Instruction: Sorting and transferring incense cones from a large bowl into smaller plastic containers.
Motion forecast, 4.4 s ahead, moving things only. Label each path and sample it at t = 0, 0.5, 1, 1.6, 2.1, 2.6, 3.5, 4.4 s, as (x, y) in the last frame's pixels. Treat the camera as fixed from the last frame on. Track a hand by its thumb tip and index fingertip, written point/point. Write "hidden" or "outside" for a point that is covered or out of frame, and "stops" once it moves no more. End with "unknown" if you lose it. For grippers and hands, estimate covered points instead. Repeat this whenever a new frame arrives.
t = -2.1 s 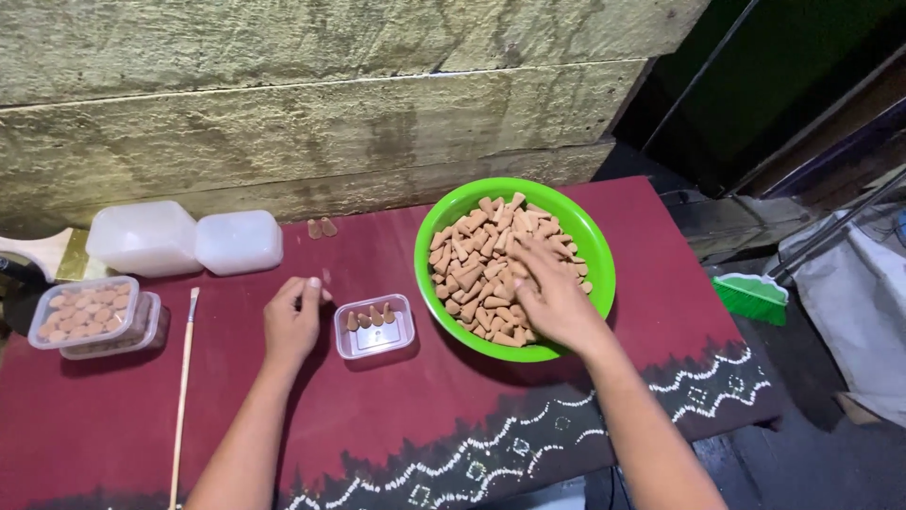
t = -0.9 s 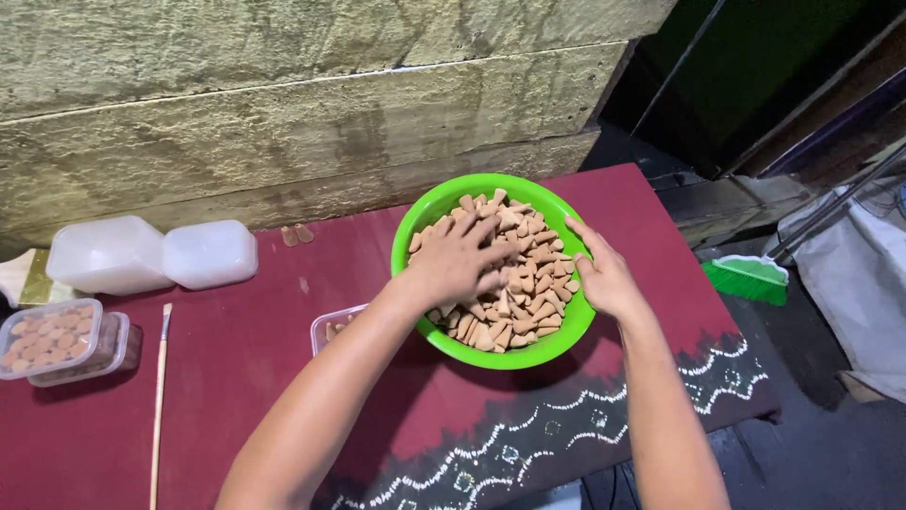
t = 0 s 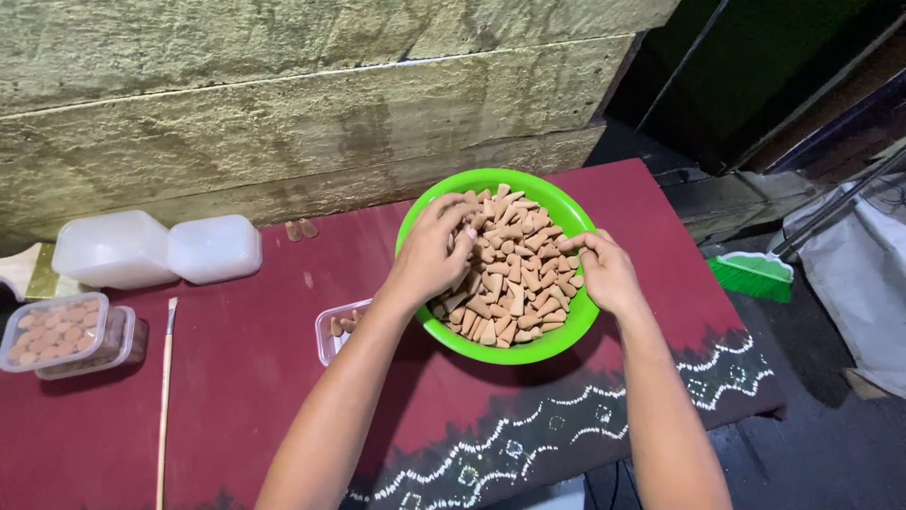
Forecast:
left hand: (470, 234)/(479, 208) (522, 297)/(516, 240) (551, 320)/(549, 286) (493, 283)/(503, 249) (453, 243)/(461, 234) (456, 247)/(460, 243) stops
right hand: (589, 253)/(562, 247) (587, 252)/(564, 251) (588, 253)/(566, 255) (589, 256)/(596, 235) (575, 264)/(571, 254) (554, 247)/(559, 230) (561, 238)/(577, 192) (557, 234)/(548, 217)

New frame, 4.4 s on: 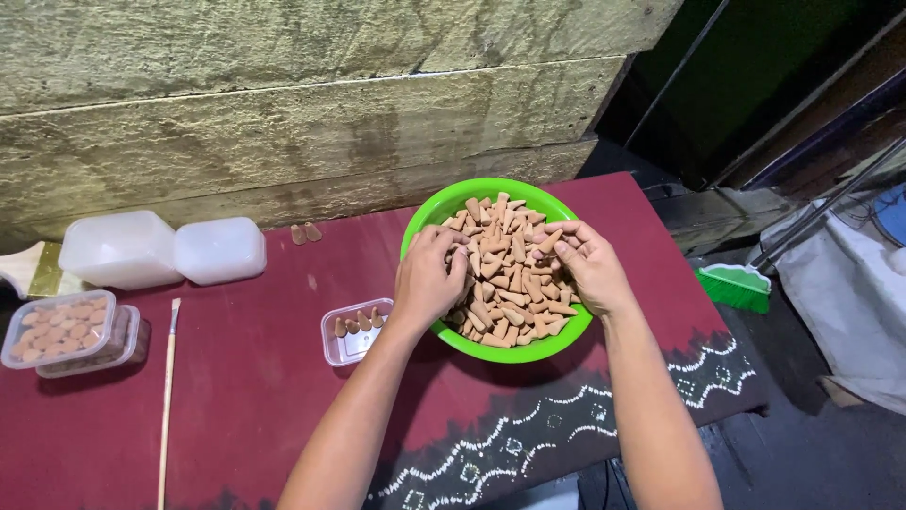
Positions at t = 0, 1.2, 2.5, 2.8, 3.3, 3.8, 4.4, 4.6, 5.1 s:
tan incense cone: (551, 241) (551, 240) (548, 243) (548, 244) (549, 245) (525, 222) (487, 224) stops
left hand: (461, 253)/(466, 246) (490, 296)/(499, 285) (494, 290)/(499, 280) (501, 292)/(504, 281) (508, 291)/(510, 283) (465, 220)/(469, 209) (458, 219)/(472, 198) (459, 223)/(475, 197) (473, 232)/(483, 209)
right hand: (554, 239)/(545, 222) (556, 241)/(549, 225) (555, 244)/(547, 228) (555, 244)/(549, 227) (555, 245)/(548, 229) (532, 224)/(527, 208) (493, 229)/(487, 207) (495, 230)/(499, 200) (493, 231)/(488, 205)

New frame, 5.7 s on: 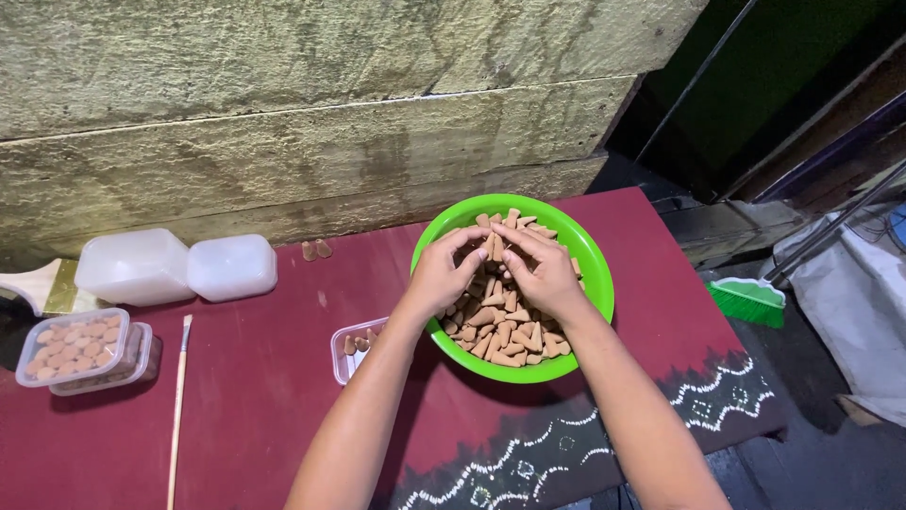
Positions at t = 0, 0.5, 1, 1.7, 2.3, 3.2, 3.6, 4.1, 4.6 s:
tan incense cone: (488, 246) (490, 247) (490, 248) (491, 248) (491, 250) (490, 251) (490, 251) (467, 241) (313, 296)
left hand: (484, 250)/(493, 230) (484, 250)/(494, 232) (485, 253)/(493, 236) (484, 255)/(495, 236) (486, 254)/(496, 236) (483, 254)/(497, 236) (487, 256)/(496, 237) (461, 246)/(464, 227) (304, 293)/(307, 281)

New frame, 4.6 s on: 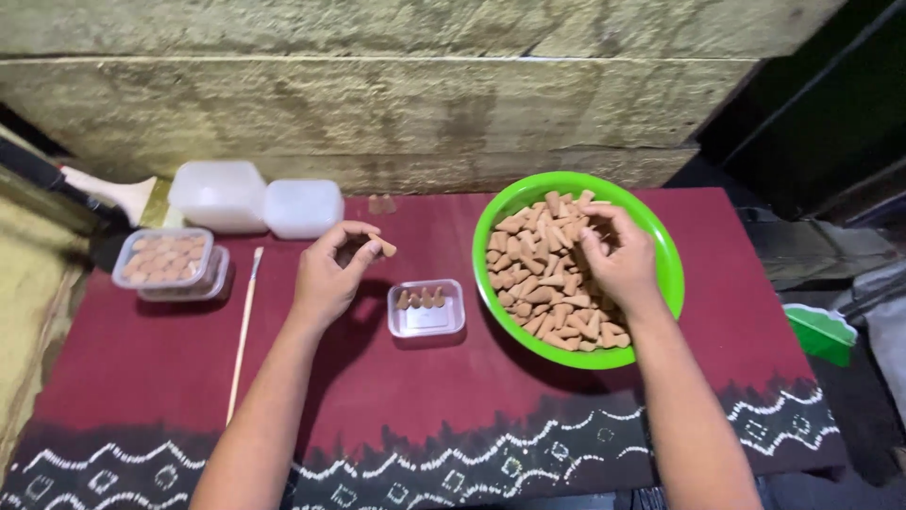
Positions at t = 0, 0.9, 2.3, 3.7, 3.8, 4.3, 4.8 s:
tan incense cone: (384, 246) (406, 301) hidden hidden hidden hidden hidden
left hand: (376, 241)/(379, 231) (402, 309)/(406, 304) (401, 313)/(397, 312) (406, 308)/(398, 301) (408, 307)/(398, 301) (406, 304)/(397, 301) (396, 306)/(393, 299)

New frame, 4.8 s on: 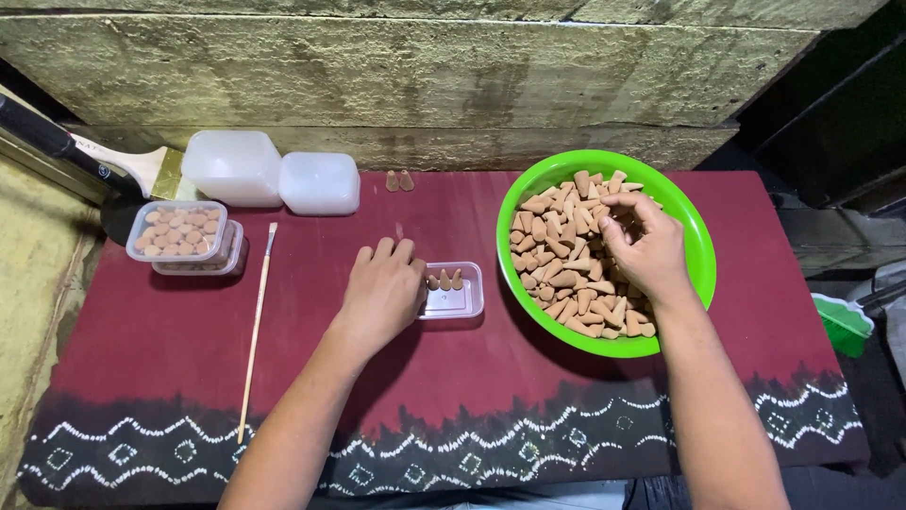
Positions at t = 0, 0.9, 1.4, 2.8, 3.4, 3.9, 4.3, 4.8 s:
tan incense cone: (600, 213) (603, 214) (611, 212) (590, 218) (554, 189) stops
left hand: (414, 287)/(410, 280) (389, 243)/(386, 254) (374, 239)/(374, 247) (590, 230)/(593, 210) (557, 196)/(560, 184) stops
right hand: (608, 219)/(606, 201) (607, 219)/(609, 203) (608, 210)/(618, 205) (602, 214)/(597, 206) (572, 198)/(560, 192) (574, 216)/(566, 200) (616, 216)/(606, 203) (592, 230)/(581, 218)

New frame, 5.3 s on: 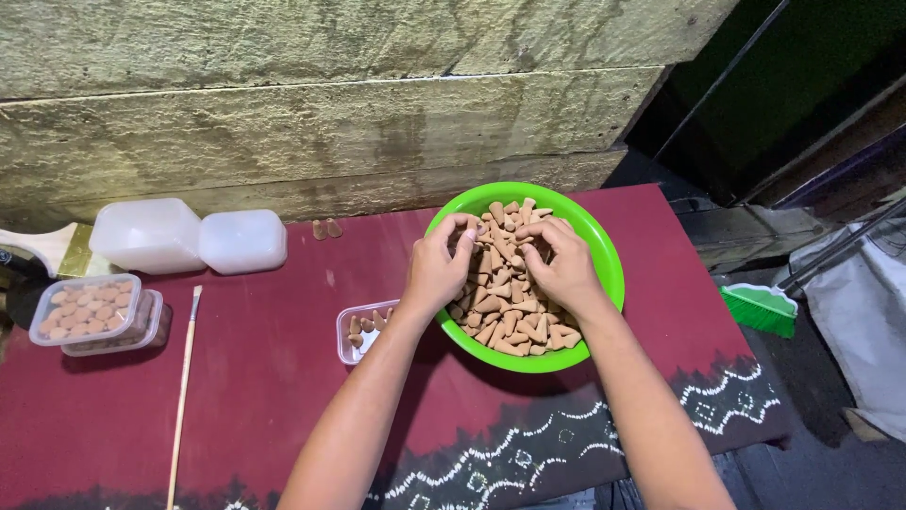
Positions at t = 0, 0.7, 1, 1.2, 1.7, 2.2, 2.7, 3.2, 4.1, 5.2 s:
tan incense cone: (471, 227) (478, 231) (478, 230) (487, 235) (493, 246) stops
tan incense cone: (524, 241) (528, 237) (512, 232) (508, 239) (503, 249) stops
left hand: (469, 235)/(478, 228) (474, 235)/(483, 232) (476, 233)/(483, 229) (483, 239)/(491, 229) (488, 244)/(496, 233) (488, 247)/(496, 234) (492, 249)/(490, 235) (479, 244)/(489, 231) (485, 247)/(492, 231) (487, 252)/(494, 240)
right hand: (523, 245)/(516, 235) (522, 239)/(517, 217) (519, 235)/(516, 218) (516, 239)/(511, 219) (512, 248)/(506, 228) (508, 248)/(503, 228) (510, 248)/(504, 226) (513, 246)/(508, 222) (508, 246)/(501, 231) (512, 249)/(501, 228)

